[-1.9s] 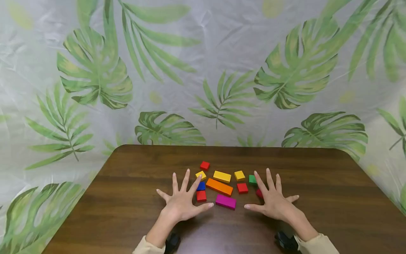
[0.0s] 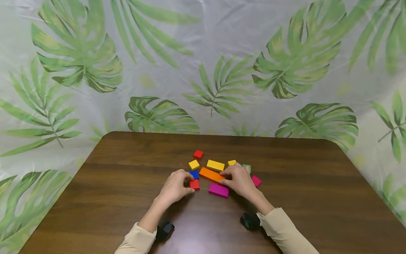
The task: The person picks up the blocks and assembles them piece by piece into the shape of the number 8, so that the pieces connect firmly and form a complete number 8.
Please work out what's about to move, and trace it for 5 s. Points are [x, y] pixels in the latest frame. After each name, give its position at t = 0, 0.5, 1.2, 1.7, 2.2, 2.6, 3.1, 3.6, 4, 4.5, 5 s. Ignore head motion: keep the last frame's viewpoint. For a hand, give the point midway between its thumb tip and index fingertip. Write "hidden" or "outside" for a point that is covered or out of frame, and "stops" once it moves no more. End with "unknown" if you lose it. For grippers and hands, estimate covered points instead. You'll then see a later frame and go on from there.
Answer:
long orange block: [213, 176] [213, 180] [216, 196] [215, 205] stops
magenta rectangular block: [219, 190] [219, 190] [221, 207] [219, 217] stops
red square block: [195, 185] [196, 185] [196, 188] [199, 191] [200, 194] stops
left hand: [197, 185] [196, 186] [197, 188] [201, 190] [200, 193] [200, 195] [199, 195] [194, 177] [195, 175] [196, 175] [197, 179]
right hand: [221, 178] [223, 181] [227, 196] [226, 204] stops

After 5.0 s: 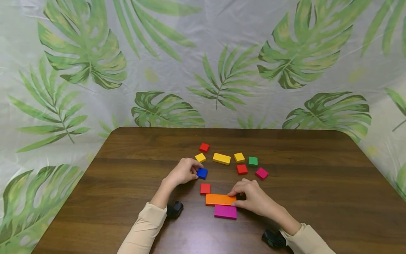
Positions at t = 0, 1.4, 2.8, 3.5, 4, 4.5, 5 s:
left hand: [203, 172] [206, 174] [206, 175] [205, 177] [210, 191] stops
right hand: [232, 200] [232, 200] [232, 200] [232, 200] [232, 200] [232, 199] [255, 175]

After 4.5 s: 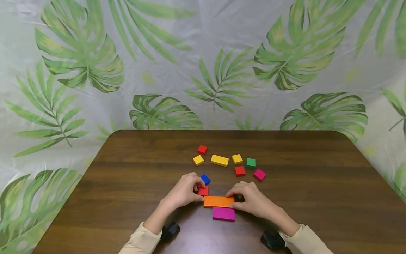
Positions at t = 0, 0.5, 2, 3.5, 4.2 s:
pink square block: [259, 175] [259, 175] [246, 186] [233, 192] [233, 191]
right hand: [230, 201] [253, 176] [249, 185] [236, 191] [236, 191]

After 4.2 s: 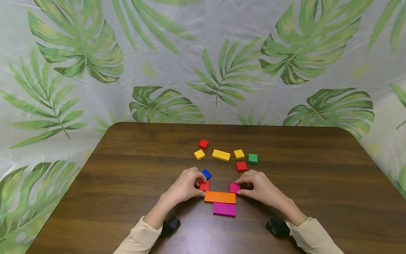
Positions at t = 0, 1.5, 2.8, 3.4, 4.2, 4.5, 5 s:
red square block: [242, 166] [242, 166] [237, 172] [236, 174] [234, 177] stops
right hand: [238, 187] [246, 164] [241, 168] [240, 170] [237, 173] stops

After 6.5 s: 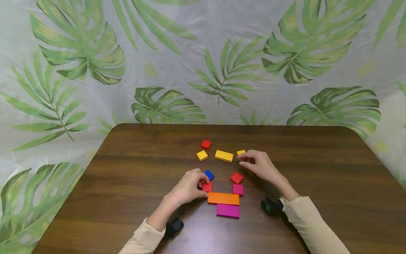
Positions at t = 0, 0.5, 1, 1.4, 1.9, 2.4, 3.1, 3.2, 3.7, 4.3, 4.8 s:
yellow rectangular block: [224, 156] [224, 156] [224, 156] [223, 157] [222, 162] [221, 168] stops
right hand: [240, 161] [233, 152] [230, 154] [228, 155] [228, 159] [227, 165] [227, 168] [227, 168] [228, 168] [231, 168] [238, 185]

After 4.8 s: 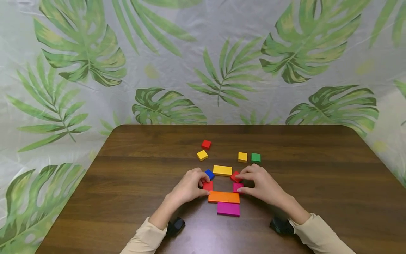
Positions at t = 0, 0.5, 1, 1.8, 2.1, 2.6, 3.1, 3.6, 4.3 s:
yellow square block: [202, 155] [202, 155] [202, 155] [202, 155] [203, 155] [201, 160] [195, 171] [192, 182] [197, 203]
left hand: [212, 188] [212, 188] [211, 187] [203, 157] [205, 154] [204, 158] [200, 170] [197, 180] [198, 198]

